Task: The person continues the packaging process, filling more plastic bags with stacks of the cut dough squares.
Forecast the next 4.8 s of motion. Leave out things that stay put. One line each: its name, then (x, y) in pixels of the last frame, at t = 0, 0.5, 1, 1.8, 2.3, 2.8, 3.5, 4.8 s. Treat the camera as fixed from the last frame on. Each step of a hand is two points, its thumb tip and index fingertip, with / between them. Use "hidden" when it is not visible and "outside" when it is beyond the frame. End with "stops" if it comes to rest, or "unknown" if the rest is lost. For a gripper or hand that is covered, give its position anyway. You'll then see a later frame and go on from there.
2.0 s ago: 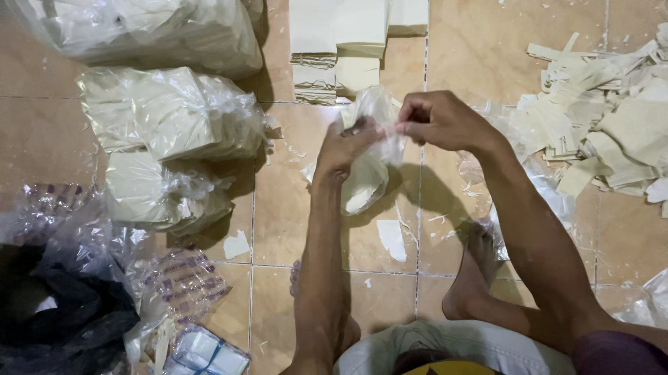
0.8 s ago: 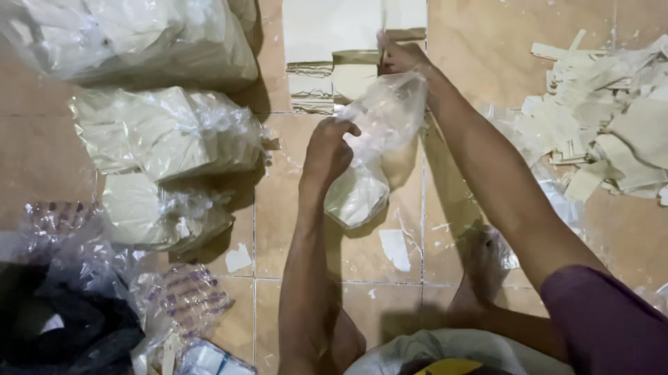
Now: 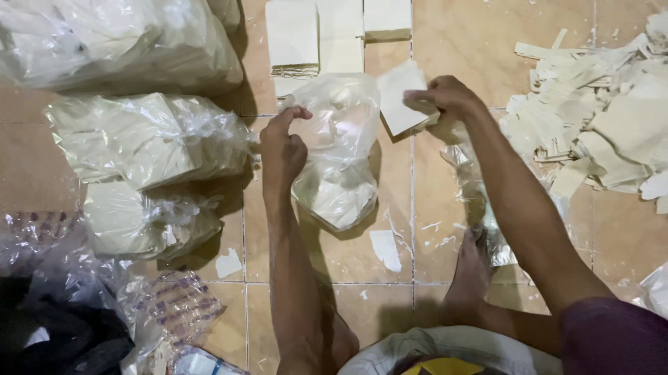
stack of dough squares: (403, 97) (425, 93) (422, 84) (414, 85) (349, 128) (331, 197) (350, 199) (340, 194)
clear plastic bag: (336, 115) (350, 111) (369, 66) (415, 108) (355, 138) (340, 188) (360, 188) (342, 185)
left hand: (287, 145)/(311, 121) (298, 145)/(320, 117) (361, 133)/(386, 37) (436, 209)/(436, 199) (421, 105)/(401, 139) (373, 124)/(357, 126) (364, 128)/(353, 90) (354, 143)/(346, 119)
right hand: (409, 102)/(427, 108) (413, 101)/(433, 75) (405, 144)/(446, 93) (416, 96)/(403, 103) (412, 151)/(403, 150) (362, 166)/(353, 188) (412, 178)/(413, 180) (366, 137)/(370, 132)

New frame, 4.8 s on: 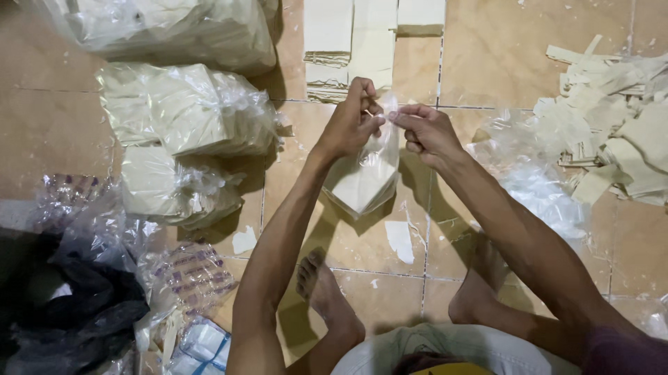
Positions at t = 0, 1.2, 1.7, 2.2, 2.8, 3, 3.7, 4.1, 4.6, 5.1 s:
stack of dough squares: (362, 177) (356, 175) (361, 182) (365, 182) (364, 182) (366, 182) (254, 179) (230, 184) (238, 180) (238, 180)
clear plastic bag: (366, 167) (356, 173) (362, 177) (370, 176) (369, 177) (369, 177) (259, 179) (238, 184) (245, 181) (245, 181)
tied bag of dough squares: hidden hidden hidden hidden hidden hidden (264, 209) (233, 215) hidden hidden
clear plastic bag: (506, 139) (506, 139) (506, 139) (506, 139) (506, 139) (506, 139) (506, 139) (505, 142) (504, 146) (433, 155)
left hand: (381, 126)/(377, 102) (342, 148)/(341, 160) (364, 141)/(373, 130) (372, 146)/(375, 124) (383, 154)/(381, 145) (375, 151)/(375, 153) (582, 228)/(609, 226) (564, 185)/(578, 161) (439, 98)/(440, 98) (417, 136)/(405, 115)
right hand: (394, 122)/(397, 118) (393, 158)/(390, 156) (378, 150)/(380, 143) (383, 146)/(388, 141) (389, 150)/(384, 152) (391, 154)/(390, 155) (266, 211)/(284, 174) (281, 214)/(288, 180) (509, 150)/(530, 120) (437, 154)/(429, 148)

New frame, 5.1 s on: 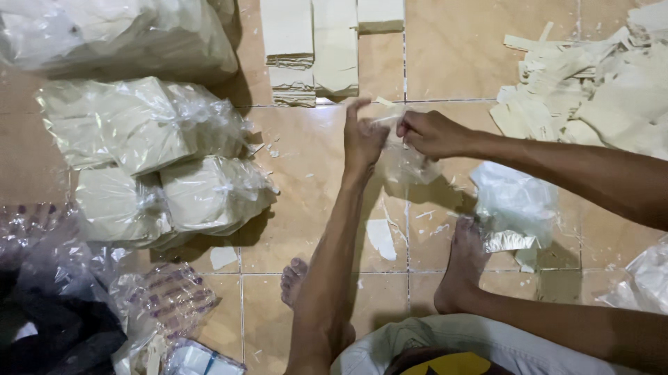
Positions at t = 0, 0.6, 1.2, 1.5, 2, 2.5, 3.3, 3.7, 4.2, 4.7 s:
stack of dough squares: (381, 14) (381, 14) outside outside (377, 48) (366, 124) (340, 186) (337, 199) (348, 192) (341, 194)
clear plastic bag: (402, 154) (361, 108) (342, 60) (341, 58) (346, 72) (361, 125) (362, 191) (349, 191) (356, 184) (338, 184)
left hand: (387, 134)/(374, 114) (329, 148)/(345, 140) (317, 134)/(337, 110) (315, 132)/(334, 106) (329, 117)/(339, 64) (415, 165)/(436, 139) (371, 154)/(367, 152) (349, 131)/(344, 132) (361, 148)/(356, 123) (346, 150)/(351, 124)
right hand: (407, 151)/(400, 145) (400, 44)/(409, 34) outside outside (357, 100)/(388, 57) (383, 121)/(380, 113) (371, 200)/(360, 184) (351, 169)/(349, 165) (394, 143)/(380, 145) (353, 148)/(351, 142)

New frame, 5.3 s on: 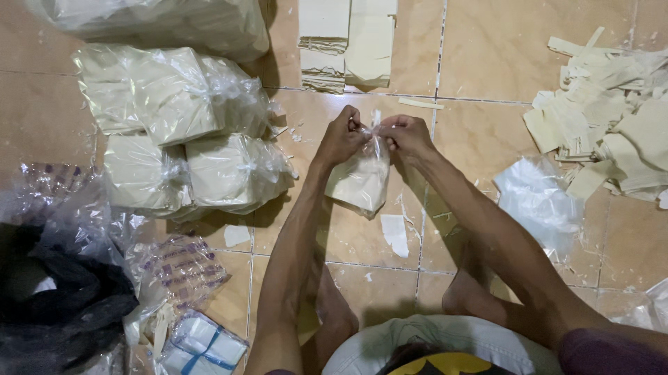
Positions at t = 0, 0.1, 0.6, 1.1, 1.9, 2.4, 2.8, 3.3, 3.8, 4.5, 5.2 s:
stack of dough squares: (358, 181) (360, 182) (356, 178) (357, 177) (360, 184) (368, 185) (367, 183) (368, 170) (360, 175) stops
clear plastic bag: hidden hidden hidden hidden hidden hidden hidden hidden hidden (528, 98) (450, 118)
pile of empty plastic bags: (539, 204) (539, 204) (539, 204) (539, 204) (539, 204) (539, 204) (539, 204) (539, 204) (539, 204) (519, 192) (519, 192)
left hand: (368, 142)/(359, 129) (367, 139)/(360, 129) (353, 110)/(361, 140) (351, 148)/(348, 161) (366, 155)/(370, 128) (366, 152)/(358, 139) (377, 155)/(374, 150) (399, 200)/(393, 162) (448, 170)/(451, 147) (469, 154)/(458, 116) (425, 132)/(417, 127)
right hand: (379, 137)/(383, 131) (378, 139)/(378, 136) (381, 137)/(378, 138) (383, 152)/(382, 156) (367, 165)/(365, 161) (373, 154)/(372, 152) (380, 154)/(378, 154) (411, 158)/(413, 147) (553, 186)/(559, 193) (546, 72)/(535, 75) (518, 53)/(519, 46)

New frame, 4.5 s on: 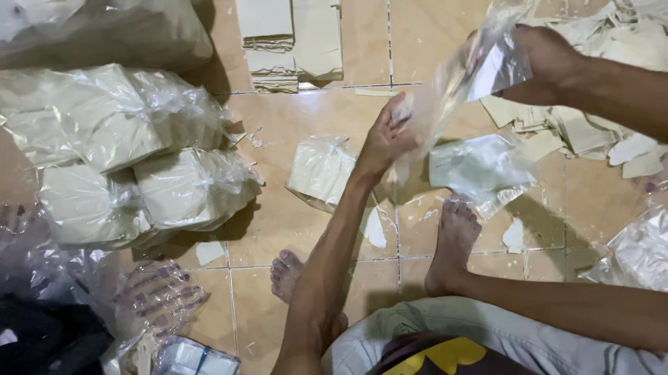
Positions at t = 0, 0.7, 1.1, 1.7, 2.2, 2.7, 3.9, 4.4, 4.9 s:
stack of dough squares: (318, 48) (318, 48) (318, 48) (318, 48) (318, 48) (315, 45) (387, 44) (326, 93) (375, 66)
clear plastic bag: (470, 78) (399, 106) (318, 97) (320, 104) (336, 90) (302, 103) (324, 84) (307, 99) (377, 77)
left hand: (422, 141)/(408, 103) (377, 123)/(369, 119) (351, 97)/(334, 114) (284, 108)/(280, 125) (318, 124)/(329, 131) (270, 144)/(291, 122) (304, 114)/(314, 50) (395, 106)/(415, 80) (378, 154)/(371, 133)
right hand: (482, 50)/(472, 55) (451, 35)/(450, 28) (349, 121)/(347, 107) (362, 91)/(363, 90) (346, 135)/(334, 108) (304, 33)/(338, 32) (365, 61)/(391, 29) (352, 111)/(368, 81) (371, 82)/(371, 75)

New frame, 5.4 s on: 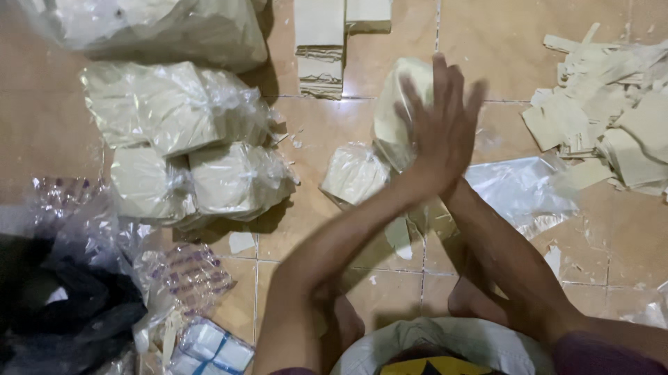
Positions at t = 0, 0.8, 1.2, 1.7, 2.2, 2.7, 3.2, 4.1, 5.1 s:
stack of dough squares: (405, 104) (366, 189) (391, 187) (376, 185) (368, 186) (368, 186) (363, 190) (363, 187) (368, 193)
clear plastic bag: (405, 115) (372, 177) (399, 178) (380, 172) (369, 177) (371, 177) (365, 184) (363, 181) (371, 188)
left hand: (443, 127)/(479, 95) (393, 122)/(392, 124) (394, 124)/(391, 103) (384, 126)/(371, 101) (389, 122)/(388, 134) (382, 134)/(374, 121) (359, 113)/(392, 160) (369, 145)/(372, 152) (374, 169)/(373, 129)
right hand: (399, 117)/(404, 112) (368, 167)/(366, 167) (417, 155)/(419, 169) (411, 132)/(409, 128) (383, 141)/(386, 138) (389, 139)/(387, 139) (395, 142)/(389, 143) (385, 158)/(381, 161) (380, 158)/(378, 153)

